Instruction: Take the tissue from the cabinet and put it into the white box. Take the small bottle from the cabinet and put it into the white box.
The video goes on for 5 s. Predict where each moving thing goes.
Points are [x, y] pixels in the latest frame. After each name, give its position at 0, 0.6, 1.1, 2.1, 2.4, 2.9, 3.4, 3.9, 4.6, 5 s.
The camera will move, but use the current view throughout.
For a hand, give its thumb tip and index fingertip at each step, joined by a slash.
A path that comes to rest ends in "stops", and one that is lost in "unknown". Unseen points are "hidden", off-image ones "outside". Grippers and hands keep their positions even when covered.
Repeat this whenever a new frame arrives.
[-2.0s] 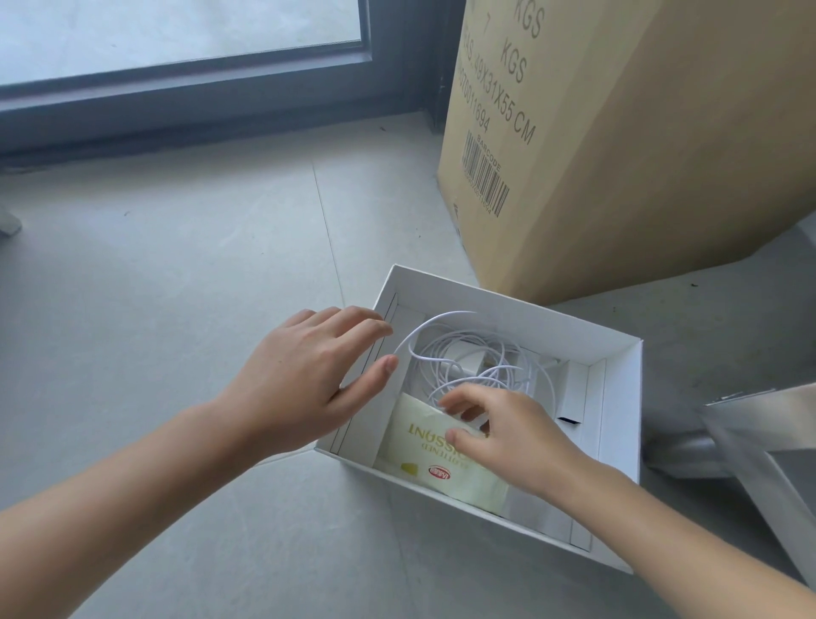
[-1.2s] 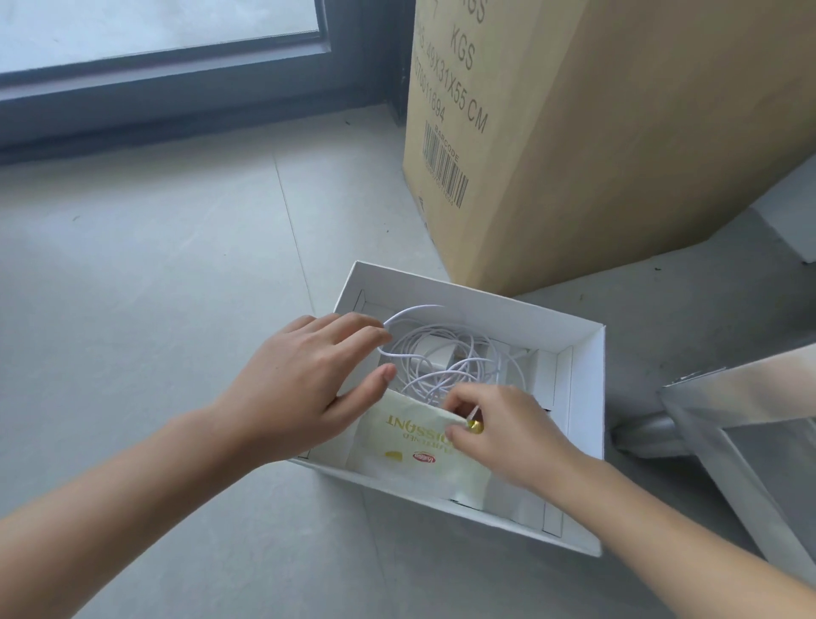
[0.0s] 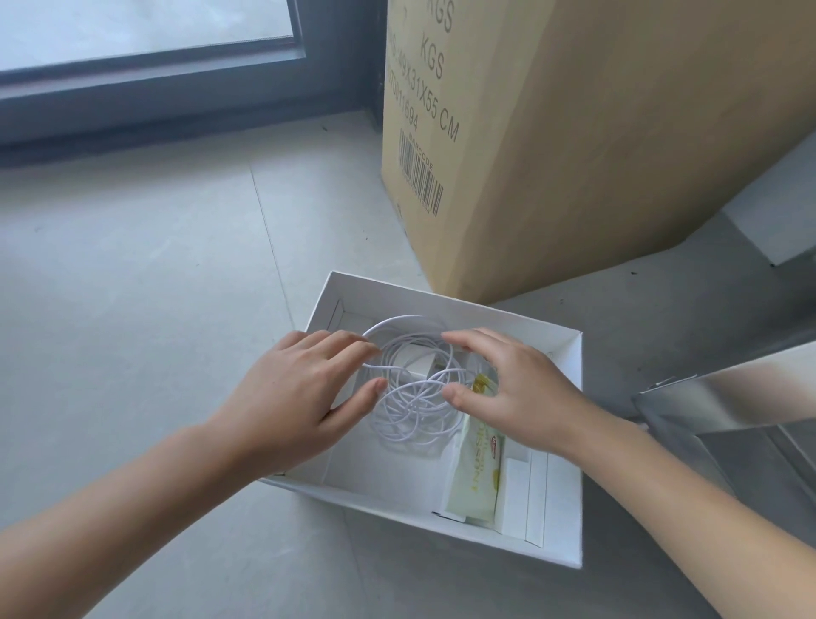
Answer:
left hand: [383, 378]/[373, 363] [357, 336]/[350, 321] outside unknown
right hand: [443, 386]/[440, 331] [405, 344]/[412, 295] outside unknown

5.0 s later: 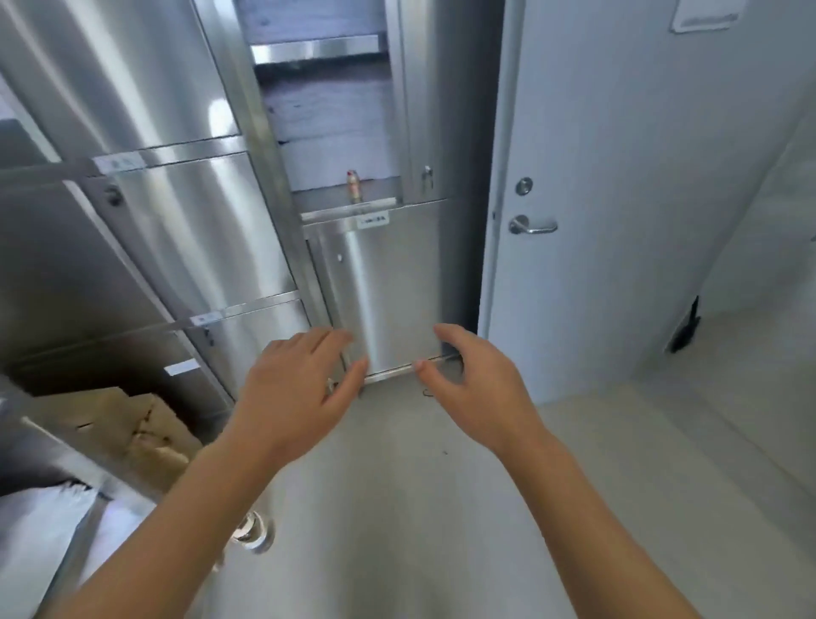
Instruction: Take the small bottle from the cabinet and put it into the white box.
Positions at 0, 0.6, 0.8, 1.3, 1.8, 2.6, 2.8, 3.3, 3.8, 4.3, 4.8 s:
small bottle with red foil cap: [353, 184] [353, 184] [353, 184] [353, 184] [353, 184] [353, 184] [353, 184] [353, 184] [354, 183] [360, 161] [369, 152]
left hand: [360, 361]/[351, 345] [262, 260]/[263, 254] [292, 231]/[292, 228] [325, 173]/[322, 174] [331, 165]/[328, 168] [339, 148]/[335, 154] [340, 157]/[336, 163] [339, 174]/[335, 181] [335, 174]/[332, 182] [341, 157]/[338, 164] [347, 148]/[345, 156]
right hand: [418, 357]/[434, 321] [311, 256]/[329, 231] [331, 229]/[346, 208] [356, 173]/[362, 160] [352, 162]/[359, 154] [356, 145]/[361, 141] [355, 149]/[362, 152] [358, 182]/[365, 176] [349, 188]/[353, 183] [356, 169]/[358, 158] [361, 157]/[366, 149]

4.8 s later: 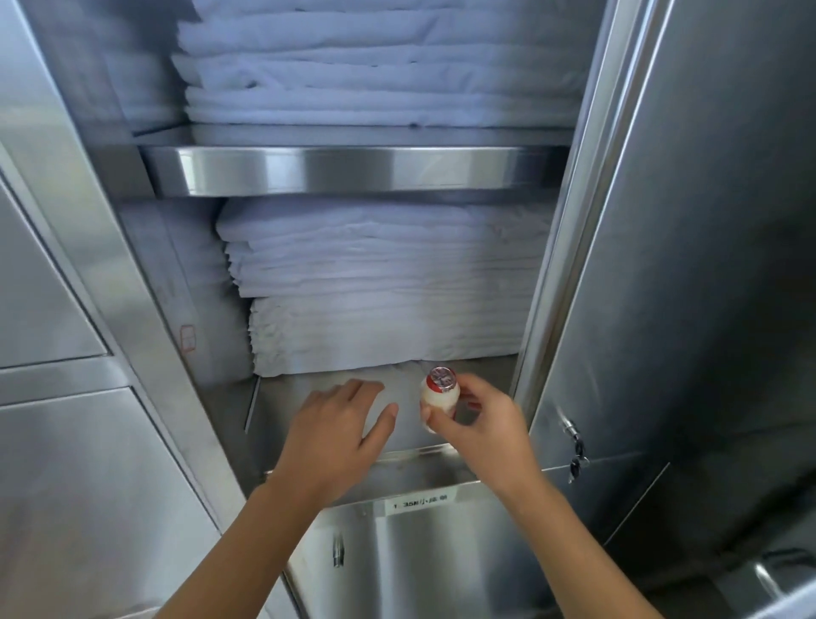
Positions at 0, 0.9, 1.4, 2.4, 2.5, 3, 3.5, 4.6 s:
small bottle with red foil cap: [440, 397] outside hidden hidden hidden hidden hidden hidden
right hand: [421, 414]/[433, 383] outside unknown

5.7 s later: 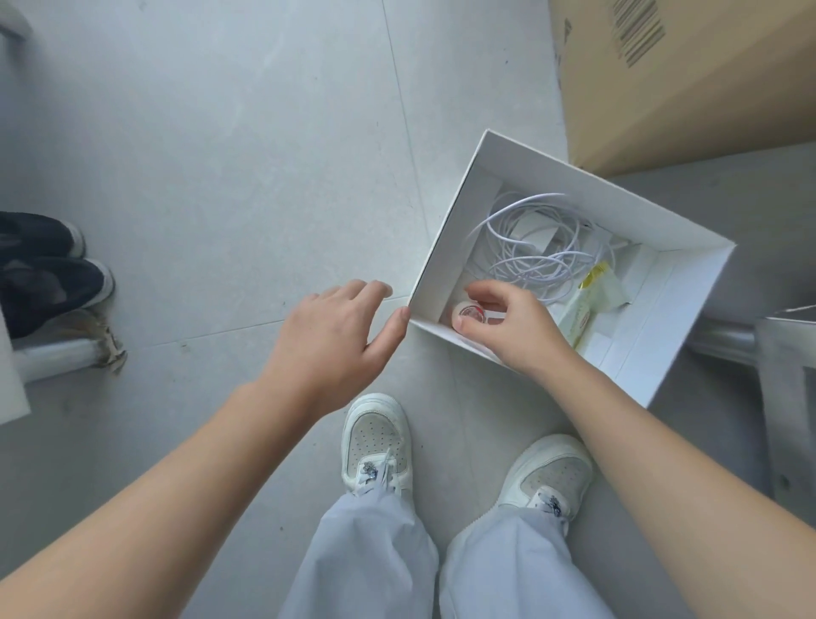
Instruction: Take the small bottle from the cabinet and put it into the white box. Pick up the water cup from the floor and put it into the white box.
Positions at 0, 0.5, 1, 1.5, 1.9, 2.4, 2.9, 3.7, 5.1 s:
small bottle with red foil cap: [469, 319] [498, 337] [498, 337] hidden hidden hidden hidden hidden hidden
left hand: [404, 310]/[387, 298] [477, 212]/[408, 204] unknown
right hand: [455, 322]/[464, 292] [594, 225]/[603, 140] unknown

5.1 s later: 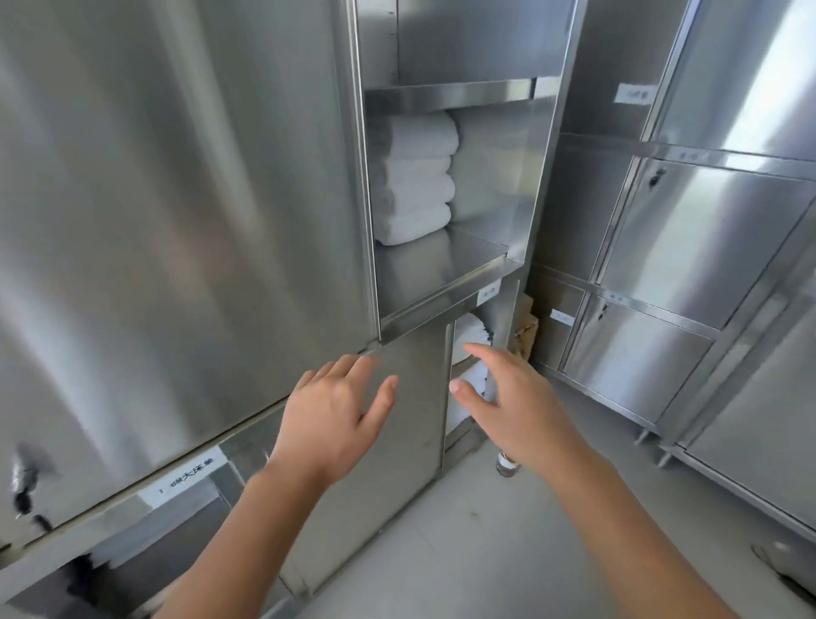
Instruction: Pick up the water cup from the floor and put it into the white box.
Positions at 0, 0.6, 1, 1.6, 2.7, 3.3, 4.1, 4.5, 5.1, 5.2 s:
steel sliding cabinet door: [172, 217] [172, 217] [172, 217] [172, 217] [172, 217] [75, 216] [185, 167] [291, 149] [393, 135] [403, 136]
left hand: [389, 381]/[373, 378] [465, 264]/[438, 262] [478, 227]/[459, 231] [437, 221]/[414, 227] [425, 222]/[402, 233] [394, 237]/[374, 232] [438, 221]/[425, 218] [487, 207]/[462, 199] [535, 193]/[510, 183] [538, 192]/[515, 181]
right hand: [454, 378]/[464, 340] [518, 264]/[518, 233] [525, 223]/[528, 195] [451, 219]/[439, 201] [458, 212]/[437, 195] [440, 229]/[424, 210] [486, 202]/[471, 186] [528, 187]/[514, 170] [568, 182]/[557, 166] [572, 180]/[560, 166]

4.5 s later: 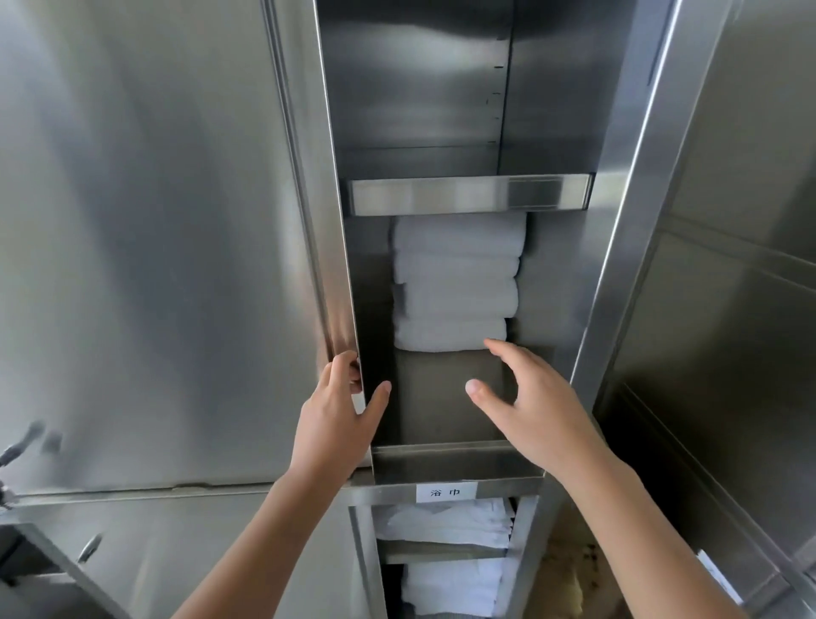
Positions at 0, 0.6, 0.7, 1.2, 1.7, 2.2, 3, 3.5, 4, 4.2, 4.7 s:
steel sliding cabinet door: [166, 236] [332, 238] [348, 241] [411, 236] [398, 238] [406, 254] [406, 254] hidden hidden hidden hidden
left hand: [386, 381]/[358, 352] [524, 385]/[488, 347] [539, 386]/[503, 347] [611, 389]/[574, 347] [603, 390]/[573, 349] [633, 418]/[599, 411] outside unknown
right hand: [473, 378]/[486, 333] [603, 395]/[612, 348] [616, 395]/[623, 349] [640, 393]/[649, 350] [631, 393]/[641, 350] [664, 424]/[683, 384] outside unknown

